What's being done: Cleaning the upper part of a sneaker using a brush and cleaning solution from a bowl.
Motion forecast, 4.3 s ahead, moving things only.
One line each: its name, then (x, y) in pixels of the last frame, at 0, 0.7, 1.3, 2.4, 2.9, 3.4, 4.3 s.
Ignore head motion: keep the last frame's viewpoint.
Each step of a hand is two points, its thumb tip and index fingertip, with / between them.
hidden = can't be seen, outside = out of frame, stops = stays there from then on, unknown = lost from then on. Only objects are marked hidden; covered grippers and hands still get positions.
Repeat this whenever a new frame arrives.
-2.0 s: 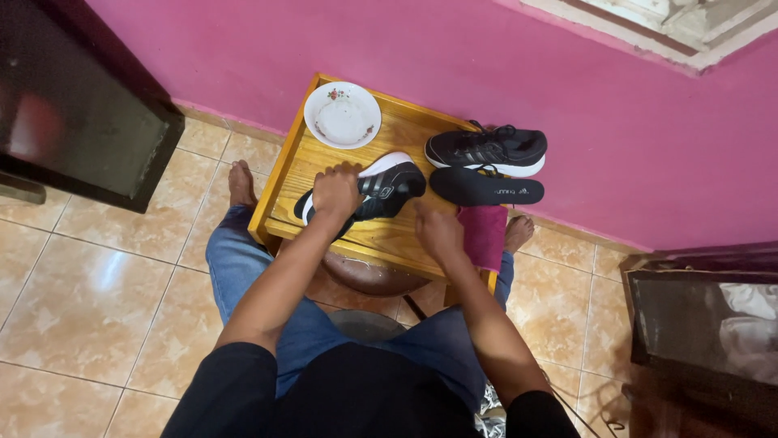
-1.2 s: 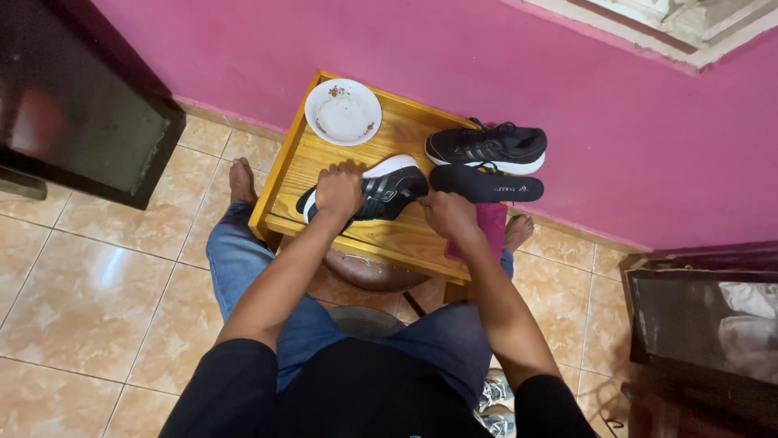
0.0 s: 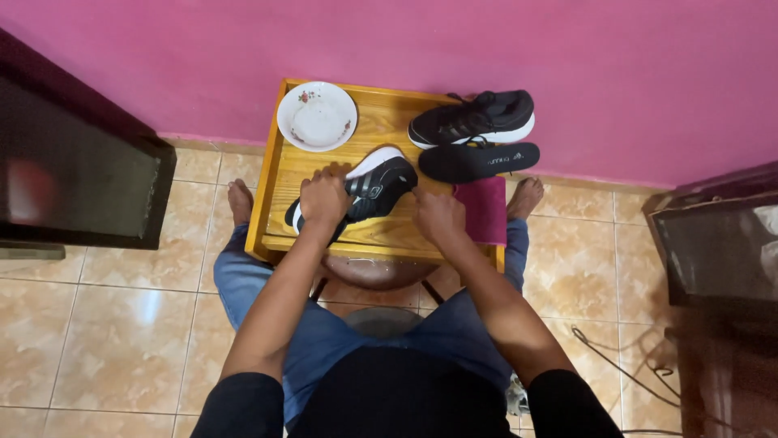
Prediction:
toothbrush: (411, 190) (384, 210) (406, 190) (379, 213) (391, 202) (391, 206) (389, 209)
right hand: (415, 205)/(419, 207) (398, 223)/(395, 221) (411, 205)/(417, 212) (393, 225)/(397, 229) (404, 217)/(415, 221) (401, 214)/(405, 218) (400, 218)/(404, 218)

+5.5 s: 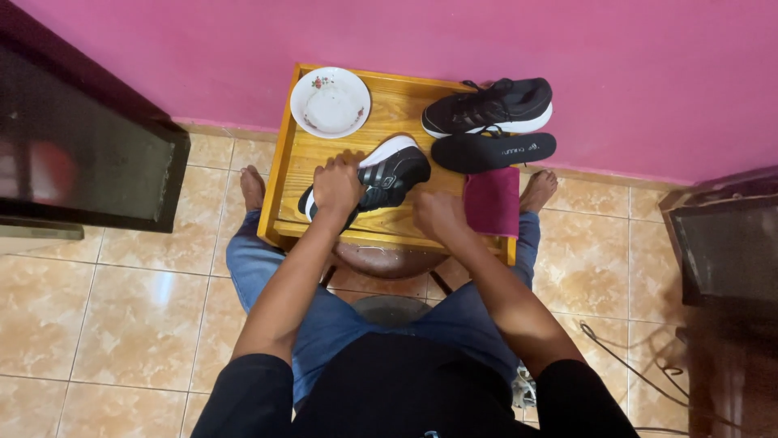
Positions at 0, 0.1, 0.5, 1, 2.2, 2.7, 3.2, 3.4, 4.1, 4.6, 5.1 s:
toothbrush: (397, 198) (397, 198) (397, 204) (419, 189) (408, 218) (429, 201) (427, 199) (425, 201) (427, 186) (401, 200) (420, 199)
left hand: (370, 185)/(354, 163) (369, 185)/(355, 163) (366, 185)/(353, 164) (364, 180)/(353, 163) (367, 182)/(361, 162) (374, 182)/(369, 156) (377, 199)/(366, 191) (387, 201)/(376, 196) (395, 191)/(375, 204) (394, 192)/(373, 203) (387, 193)/(369, 202)
right hand: (413, 207)/(414, 205) (409, 207)/(408, 204) (411, 213)/(411, 213) (438, 206)/(431, 202) (423, 236)/(414, 228) (443, 228)/(436, 212) (437, 225)/(433, 209) (433, 226)/(431, 209) (442, 216)/(435, 201) (416, 225)/(408, 211) (431, 226)/(426, 218)

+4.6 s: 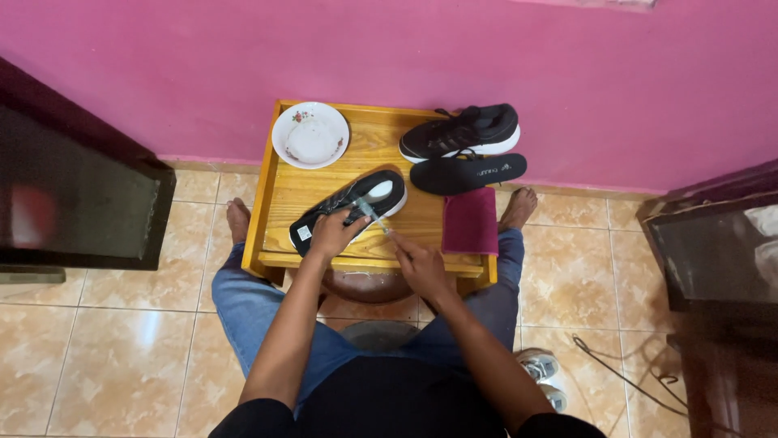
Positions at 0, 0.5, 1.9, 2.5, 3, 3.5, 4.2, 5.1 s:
black sneaker with white sole: (350, 208) (347, 207) (347, 212) (354, 213) (354, 205) (353, 187) (354, 181) (356, 196)
toothbrush: (379, 224) (398, 222) (401, 216) (397, 220) (404, 212) (487, 202) (459, 206) (356, 232)
left hand: (373, 217)/(354, 228) (367, 217)/(350, 228) (326, 219)/(302, 213) (327, 218)/(311, 211) (324, 213)/(303, 193) (332, 226)/(327, 210) (336, 209)/(342, 195) (333, 228)/(312, 200)
right hand: (396, 248)/(387, 234) (410, 247)/(405, 240) (417, 246)/(410, 228) (416, 247)/(408, 231) (426, 229)/(412, 216) (489, 228)/(493, 214) (463, 242)/(467, 221) (365, 243)/(363, 244)

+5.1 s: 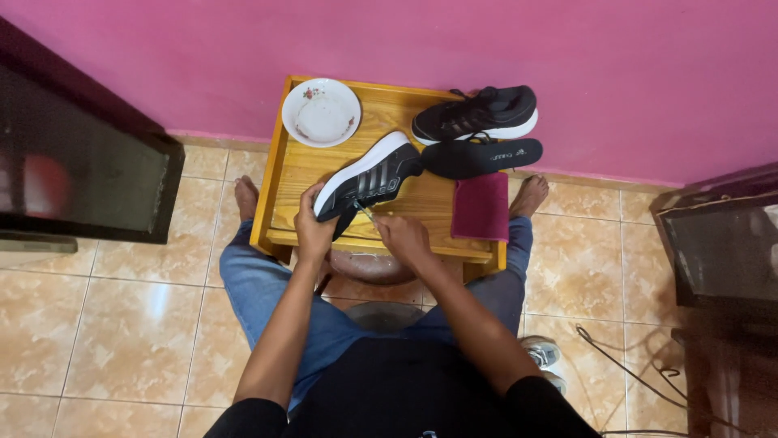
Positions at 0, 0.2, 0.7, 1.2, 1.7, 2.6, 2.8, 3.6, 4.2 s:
toothbrush: (367, 214) (400, 205) (400, 210) (400, 215) (376, 216) (395, 217) (366, 221) (391, 223) (392, 219)
right hand: (376, 226)/(374, 227) (406, 211)/(405, 211) (407, 226)/(406, 222) (410, 224)/(408, 223) (393, 225)/(388, 223) (412, 228)/(406, 223) (378, 235)/(372, 225) (409, 241)/(408, 233) (407, 237)/(406, 232)

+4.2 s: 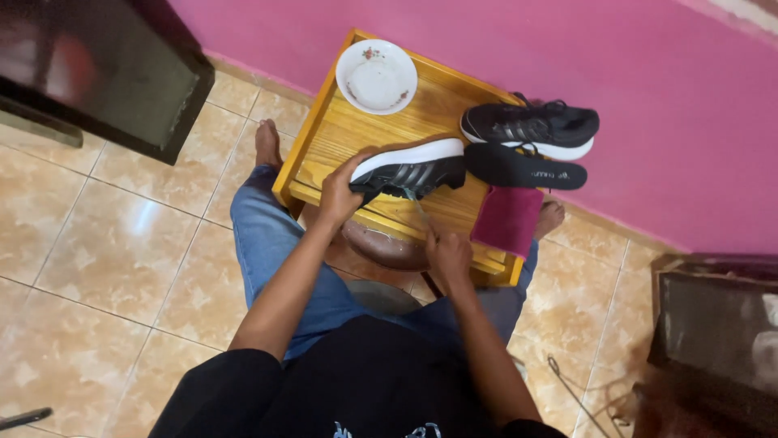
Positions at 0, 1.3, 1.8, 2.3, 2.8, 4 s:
toothbrush: (419, 211) (394, 104) (410, 137) (420, 211) (412, 210) (391, 204)
right hand: (431, 233)/(430, 227) (399, 123)/(404, 119) (430, 158)/(421, 146) (435, 230)/(433, 225) (420, 229)/(416, 228) (398, 230)/(402, 241)

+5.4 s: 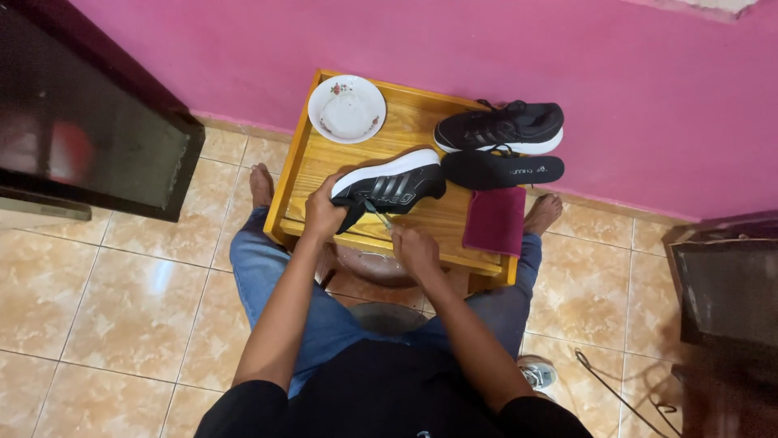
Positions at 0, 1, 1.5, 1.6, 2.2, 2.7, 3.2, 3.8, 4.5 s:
toothbrush: (379, 215) (405, 215) (412, 209) (414, 207) (423, 200) hidden hidden (420, 204) (401, 208)
left hand: (349, 202)/(350, 173) (350, 198)/(345, 176) (379, 205)/(355, 175) (377, 195)/(356, 177) (368, 186)/(351, 173) (368, 185)/(351, 172) (368, 188)/(351, 173) stops
right hand: (393, 236)/(394, 238) (418, 230)/(423, 234) (424, 215)/(429, 221) (418, 226)/(425, 227) (431, 207)/(432, 206) (423, 213)/(433, 213) (426, 235)/(425, 233) (427, 207)/(429, 209) (409, 208)/(425, 217)

